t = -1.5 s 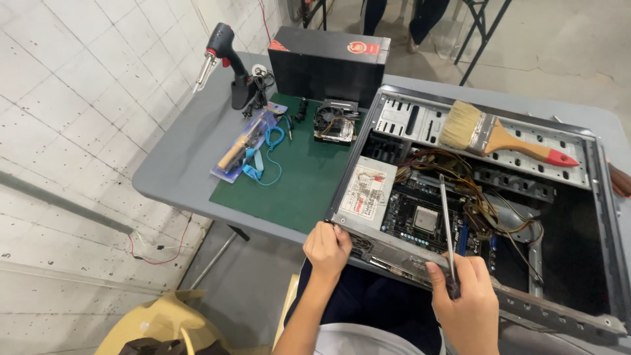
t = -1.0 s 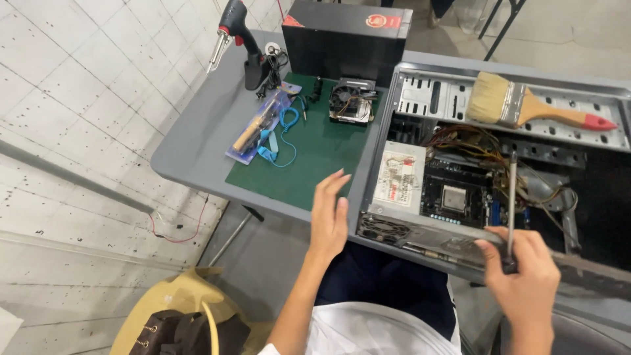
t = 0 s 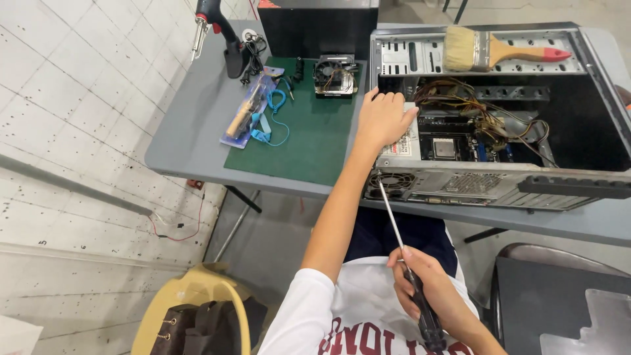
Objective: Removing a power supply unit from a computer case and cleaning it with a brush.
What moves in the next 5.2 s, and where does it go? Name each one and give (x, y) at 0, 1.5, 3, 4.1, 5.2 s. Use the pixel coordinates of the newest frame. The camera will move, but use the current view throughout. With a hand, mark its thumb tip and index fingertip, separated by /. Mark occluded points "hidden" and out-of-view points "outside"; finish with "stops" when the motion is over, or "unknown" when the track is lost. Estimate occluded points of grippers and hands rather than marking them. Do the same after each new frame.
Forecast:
black-handled screwdriver: (406, 258) (410, 262) (416, 268) (438, 207) (371, 190)
right hand: (403, 248)/(390, 270) (407, 246)/(419, 290) (434, 273)/(421, 281) (408, 203)/(401, 210) (386, 186)/(384, 182)

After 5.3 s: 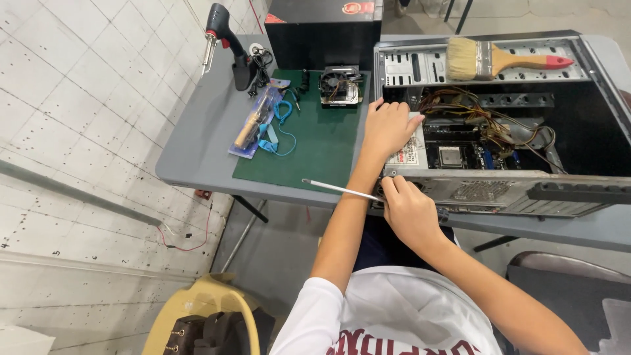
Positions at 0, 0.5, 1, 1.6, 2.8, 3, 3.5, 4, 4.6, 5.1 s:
black-handled screwdriver: (375, 198) (374, 199) (365, 198) (382, 182) (374, 195) (383, 187) (389, 185) (415, 192) (457, 196) (480, 191)
left hand: (424, 116)/(406, 115) (423, 115)/(406, 114) (423, 115)/(405, 114) (422, 117)/(405, 114) (422, 117)/(405, 115) (422, 117)/(405, 114) (422, 117)/(407, 115) (421, 117)/(409, 113) (418, 198)/(431, 189) (376, 146)/(378, 145)
right hand: (391, 193)/(389, 189) (386, 190)/(388, 194) (385, 185)/(387, 188) (385, 183)/(393, 192) (384, 187)/(387, 190) (387, 186)/(389, 187) (385, 185)/(388, 196) (393, 193)/(393, 192) (418, 207)/(406, 208) (434, 190)/(425, 186)

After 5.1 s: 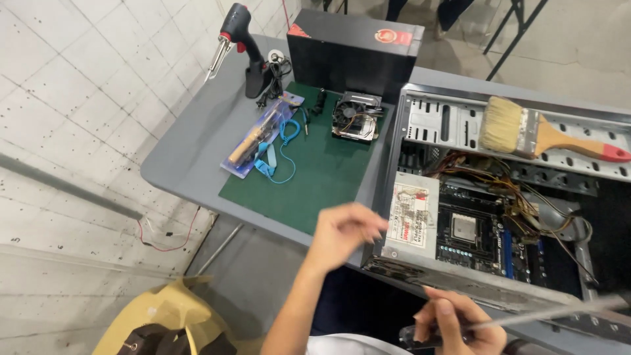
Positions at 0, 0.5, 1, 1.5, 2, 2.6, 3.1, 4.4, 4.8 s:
black-handled screwdriver: (498, 323) hidden hidden hidden hidden outside outside (352, 198) (357, 197)
left hand: (379, 226)/(382, 226) (332, 139)/(329, 136) (336, 141)/(328, 134) (340, 140)/(327, 133) (337, 137)/(326, 134) (360, 204)/(358, 213) outside (347, 228)/(335, 217) (350, 233)/(340, 218)
right hand: (439, 300)/(429, 290) (482, 289)/(484, 275) (468, 276)/(473, 264) unknown

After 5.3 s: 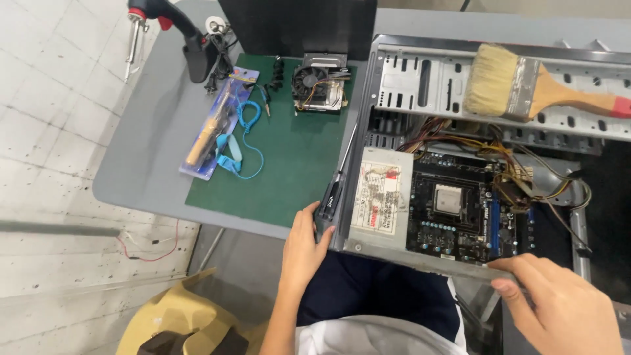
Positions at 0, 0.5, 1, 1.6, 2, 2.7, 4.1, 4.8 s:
grey power supply unit with cables: (381, 197) (381, 197) (381, 197) (383, 192) (388, 195) (397, 187) (449, 173) (435, 247)
left hand: (331, 228)/(319, 204) (344, 253)/(336, 233) (369, 251)/(357, 236) (362, 234)/(350, 234) (368, 235)/(353, 235) (388, 231)/(342, 222) (349, 266)/(324, 231) (459, 307)/(351, 320)
right hand: (498, 277)/(496, 266) (500, 277)/(506, 261) (473, 266)/(472, 230) (403, 255)/(395, 140) (408, 258)/(393, 148) (422, 265)/(400, 138) (544, 175)/(501, 99) (435, 315)/(469, 167)

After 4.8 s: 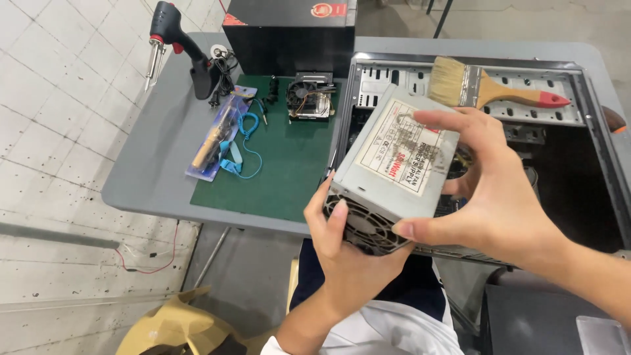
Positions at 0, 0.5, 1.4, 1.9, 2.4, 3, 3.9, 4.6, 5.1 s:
open computer case: (478, 163) (478, 163) (478, 163) (478, 163) (479, 142) (486, 133) (478, 137) stops
grey power supply unit with cables: (396, 168) (343, 170) (243, 233) (183, 271) (224, 259) (344, 257) (405, 248) (400, 244) (383, 244)
wooden paintbrush with red tip: (490, 90) (491, 90) (541, 50) (467, 252) (446, 217) (475, 201) hidden (463, 236) (438, 237)
left hand: (421, 226)/(339, 207) (353, 241)/(258, 201) unknown
right hand: (402, 225)/(418, 120) (497, 94)/(513, 52) (551, 74)/(563, 62) (489, 260)/(475, 209) (453, 205)/(465, 193) (490, 204)/(494, 181) unknown

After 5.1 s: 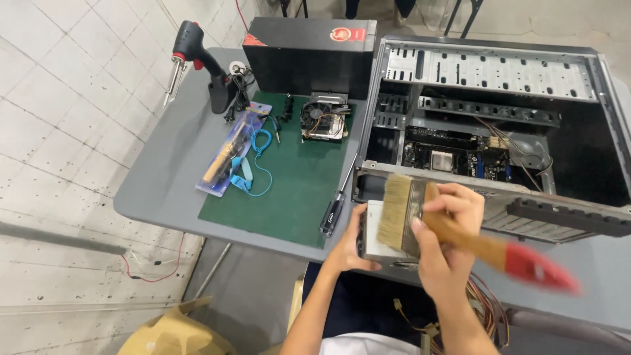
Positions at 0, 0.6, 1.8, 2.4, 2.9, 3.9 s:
wooden paintbrush with red tip: (449, 227) (506, 232) (484, 238) (466, 211) (456, 198) (503, 221)
left hand: (380, 267)/(369, 204) (265, 247)/(253, 247) (314, 246)/(316, 237) (313, 247)/(318, 240) (313, 247)/(317, 240) (287, 245)/(282, 222)
right hand: (413, 220)/(424, 207) (484, 228)/(493, 222) (477, 226)/(472, 220) (462, 198)/(456, 195) (446, 190)/(438, 186) (483, 205)/(486, 186)

